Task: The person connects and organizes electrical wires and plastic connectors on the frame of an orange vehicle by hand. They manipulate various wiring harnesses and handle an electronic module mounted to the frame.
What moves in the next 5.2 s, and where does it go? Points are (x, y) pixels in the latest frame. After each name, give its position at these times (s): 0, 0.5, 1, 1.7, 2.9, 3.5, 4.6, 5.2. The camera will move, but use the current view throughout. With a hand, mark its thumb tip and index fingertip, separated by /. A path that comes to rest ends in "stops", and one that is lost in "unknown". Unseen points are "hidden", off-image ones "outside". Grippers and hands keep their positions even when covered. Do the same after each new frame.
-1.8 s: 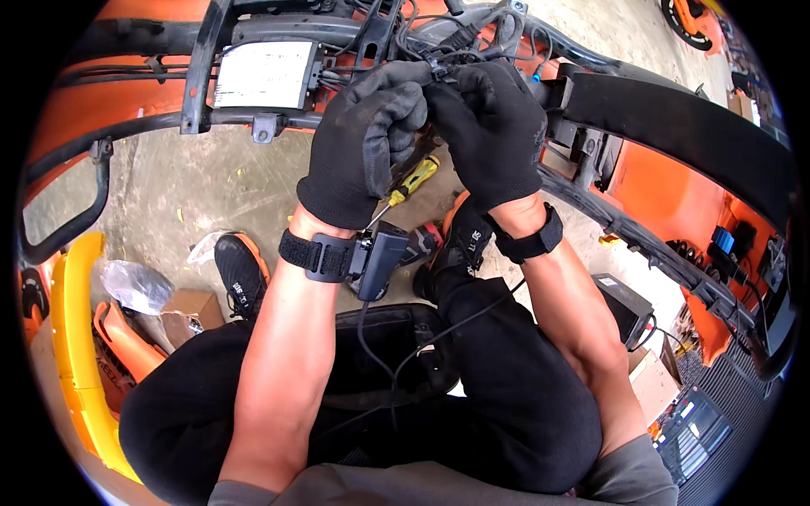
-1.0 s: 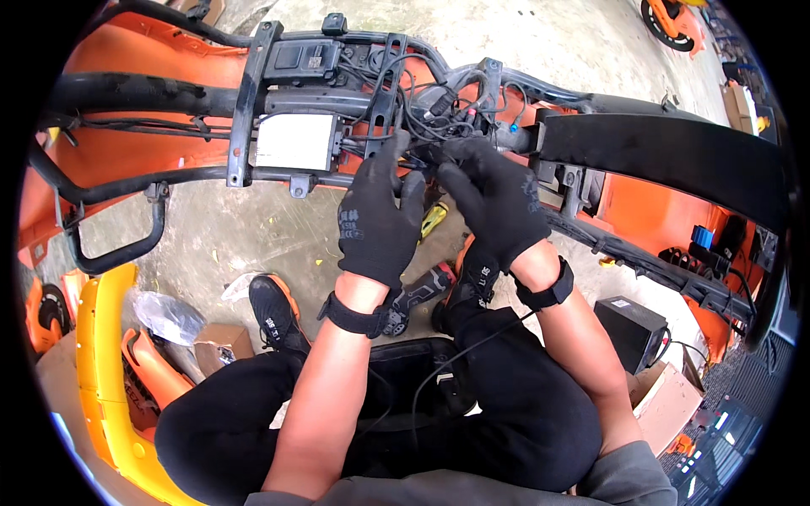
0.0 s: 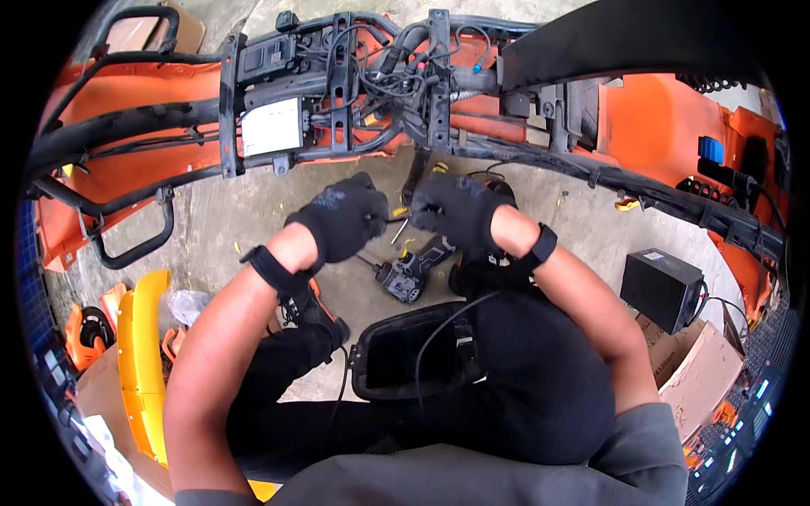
short curved black tie strip: (395, 220) (381, 232) (373, 220) (362, 203) stops
yellow-handled screwdriver: (404, 226) (404, 226) (404, 226) (426, 212) (435, 210) stops
black wire bundle with red plug: (395, 81) (395, 81) (395, 81) (395, 82) (372, 74) (350, 63) (378, 80) (384, 70)
left hand: (374, 226)/(377, 218) (357, 240)/(353, 240) (375, 243)/(371, 231) (379, 130)/(377, 100) (335, 72)/(343, 64) (286, 74)/(295, 101) (368, 119)/(384, 109) (322, 64)/(345, 58)
right hand: (417, 221)/(421, 209) (412, 217)/(403, 204) (444, 196)/(435, 186) (451, 210)/(445, 201) (463, 106)/(458, 75) (436, 113)/(434, 100) (403, 88)/(399, 86) (389, 104)/(401, 90)

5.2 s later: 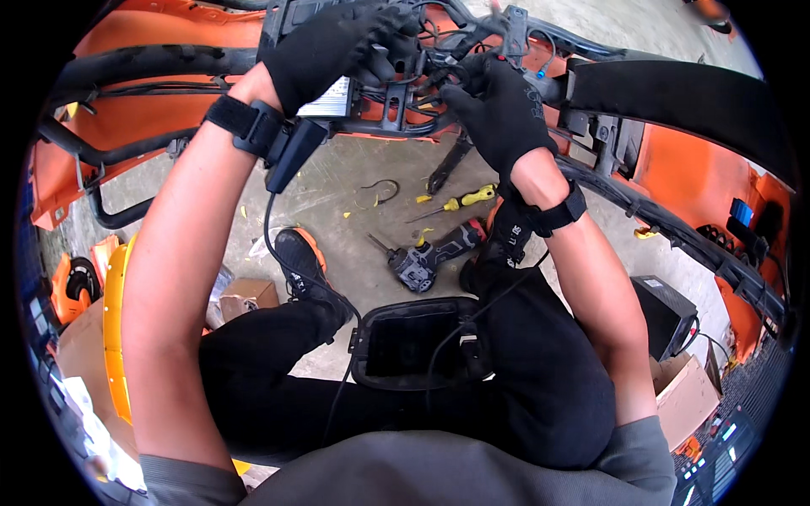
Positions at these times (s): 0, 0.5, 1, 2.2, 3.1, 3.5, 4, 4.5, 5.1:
black wire bundle with red plug: (445, 53) (444, 54) (461, 53) (451, 48) (439, 45) (450, 36) (462, 37) (466, 47) (471, 46)
left hand: (387, 32)/(410, 31) (356, 98)/(367, 73) (420, 103)/(424, 78) (422, 105)/(427, 89) (424, 102)/(428, 87) (436, 103)/(428, 88) (424, 116)/(423, 100) (428, 118)/(415, 105) (433, 123)/(415, 109)
right hand: (447, 90)/(459, 78) (443, 91)/(449, 85) (458, 68)/(448, 81) (450, 81)/(443, 83) (449, 69)/(436, 58) (493, 44)/(466, 36) (502, 37)/(495, 38) (510, 63)/(491, 49) (520, 59)/(499, 47)

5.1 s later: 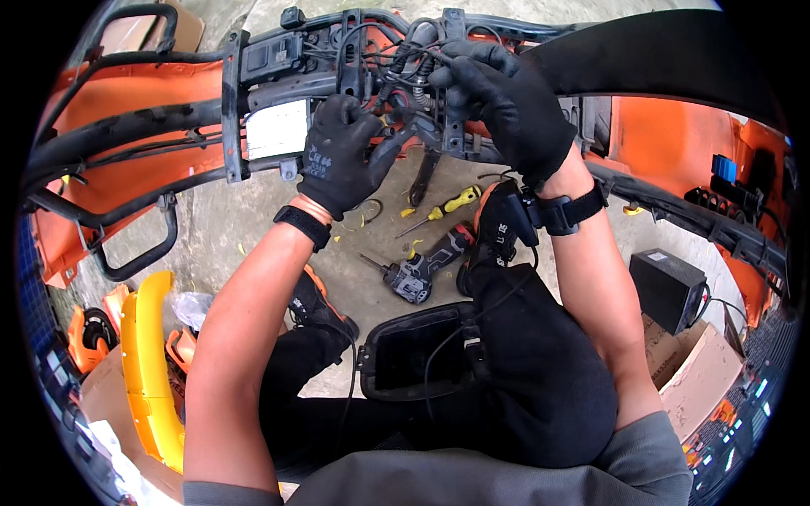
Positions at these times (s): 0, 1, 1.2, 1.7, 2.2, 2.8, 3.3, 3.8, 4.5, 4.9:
black wire bundle with red plug: (408, 61) (385, 68) stops
amber socket connector: hidden (378, 123) (380, 122) (381, 127) (388, 121) (388, 111) (390, 111) (393, 116) stops
left hand: (394, 140)/(375, 130) (364, 163)/(376, 135) (357, 173)/(382, 136) (359, 164)/(380, 130) (359, 156)/(372, 132) (371, 127)/(370, 98) (387, 124)/(388, 98) (383, 125)/(389, 106) (379, 129)/(382, 105) (377, 130)/(386, 96)
right hand: (459, 62)/(440, 54) (415, 126)/(406, 105) (412, 127)/(400, 105) (407, 125)/(398, 113) (411, 119)/(412, 112) (408, 110)/(410, 100) (410, 110)/(404, 101) (408, 116)/(401, 106) (399, 120)/(403, 112) (397, 126)/(398, 116)

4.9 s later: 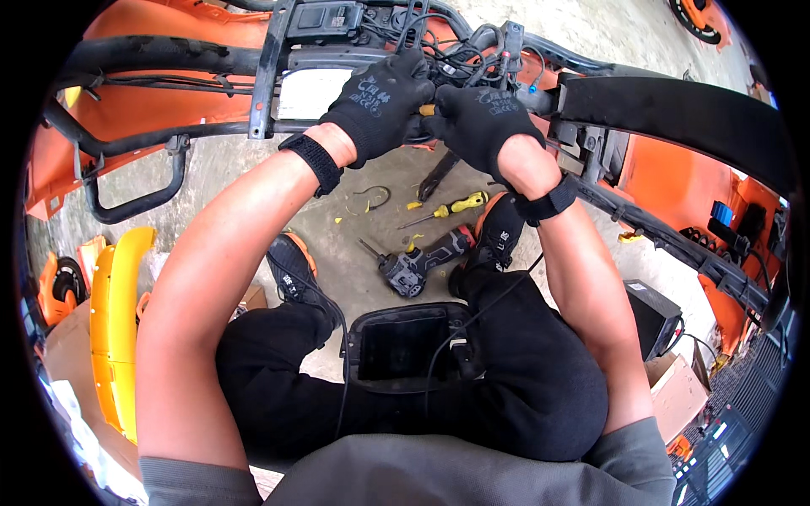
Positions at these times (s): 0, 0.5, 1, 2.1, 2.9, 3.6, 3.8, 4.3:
yellow plug with black cable: (433, 110) (440, 105) (447, 99) (469, 74) (471, 76) (473, 81) (474, 81) (463, 76)
left hand: (413, 118)/(429, 87) (416, 118)/(429, 88) (418, 108)/(428, 87) (415, 120)/(428, 96) (406, 107)/(423, 95) (457, 115)/(451, 93) (451, 107)/(452, 91) (455, 129)/(455, 105)
right hand: (437, 118)/(438, 109) (438, 116)/(446, 112) (449, 111)/(456, 116) (471, 91)/(463, 92) (473, 95)/(462, 89) (492, 83)/(472, 84) (497, 84)/(475, 79) (487, 98)/(474, 70)

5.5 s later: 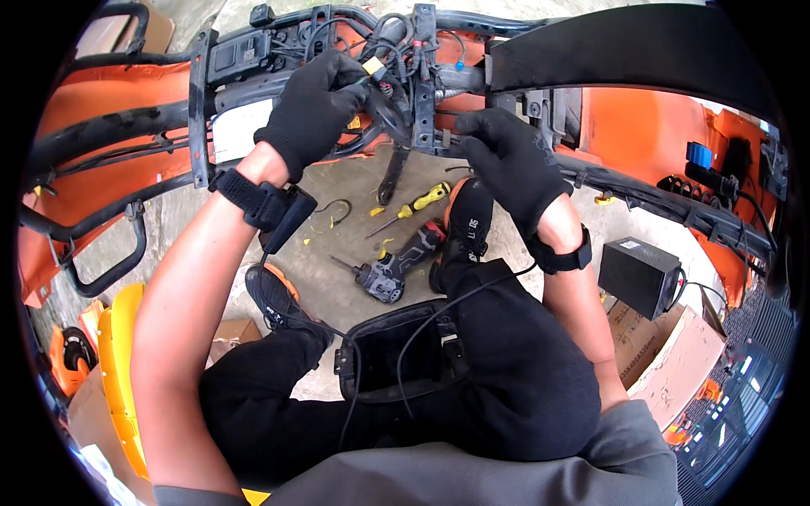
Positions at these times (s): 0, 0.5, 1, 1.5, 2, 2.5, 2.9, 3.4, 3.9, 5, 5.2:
yellow plug with black cable: (373, 67) (364, 77) (361, 92) (357, 107) (354, 123) hidden hidden hidden hidden hidden (337, 113)
green connector on red wire: (363, 81) (356, 95) (358, 111) (357, 143) (333, 107) (352, 123) (362, 136) (359, 127) (363, 120) (365, 130) (394, 106)
left hand: (358, 91)/(360, 84) (356, 103)/(370, 66) (352, 139)/(362, 108) (353, 160)/(358, 122) (328, 115)/(332, 103) (343, 139)/(359, 122) (346, 152)/(366, 125) (333, 138)/(347, 98) (336, 136)/(350, 116) (343, 142)/(349, 133) (337, 136)/(342, 125)
right hand: (467, 145)/(466, 138) (430, 219)/(427, 198) (440, 181)/(433, 164) (386, 134)/(374, 102) (394, 136)/(378, 115) (390, 178)/(379, 153) (403, 151)/(395, 124) (372, 136)/(358, 110) (377, 128)/(373, 109) (386, 141)/(382, 128) (399, 127)/(397, 117)

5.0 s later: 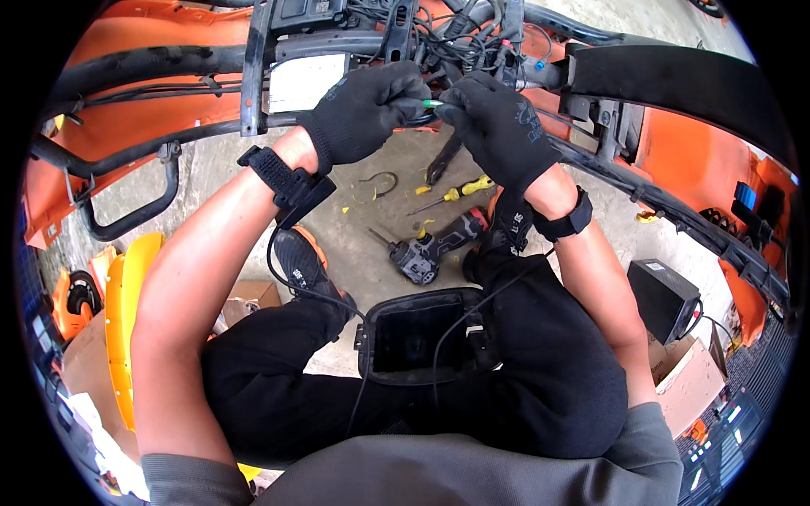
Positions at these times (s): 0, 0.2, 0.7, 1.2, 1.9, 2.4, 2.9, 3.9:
green connector on red wire: (437, 104) (472, 86) (474, 102) (490, 110) (445, 101) (486, 90) (519, 90) (456, 81)
green wire plug: (427, 104) (419, 102) (421, 101) (415, 104) (436, 98) (438, 92) (440, 85) hidden
left hand: (411, 112)/(418, 104) (407, 105)/(413, 94) (405, 113)/(412, 100) (407, 119)/(411, 108) (435, 117)/(430, 110) (415, 125)/(423, 109) (423, 105)/(433, 69) (445, 168)/(448, 113)
right hand: (456, 120)/(454, 105) (473, 107)/(472, 97) (481, 113)/(474, 87) (492, 115)/(482, 95) (455, 116)/(445, 84) (481, 103)/(472, 75) (498, 96)/(493, 76) (465, 106)/(471, 68)

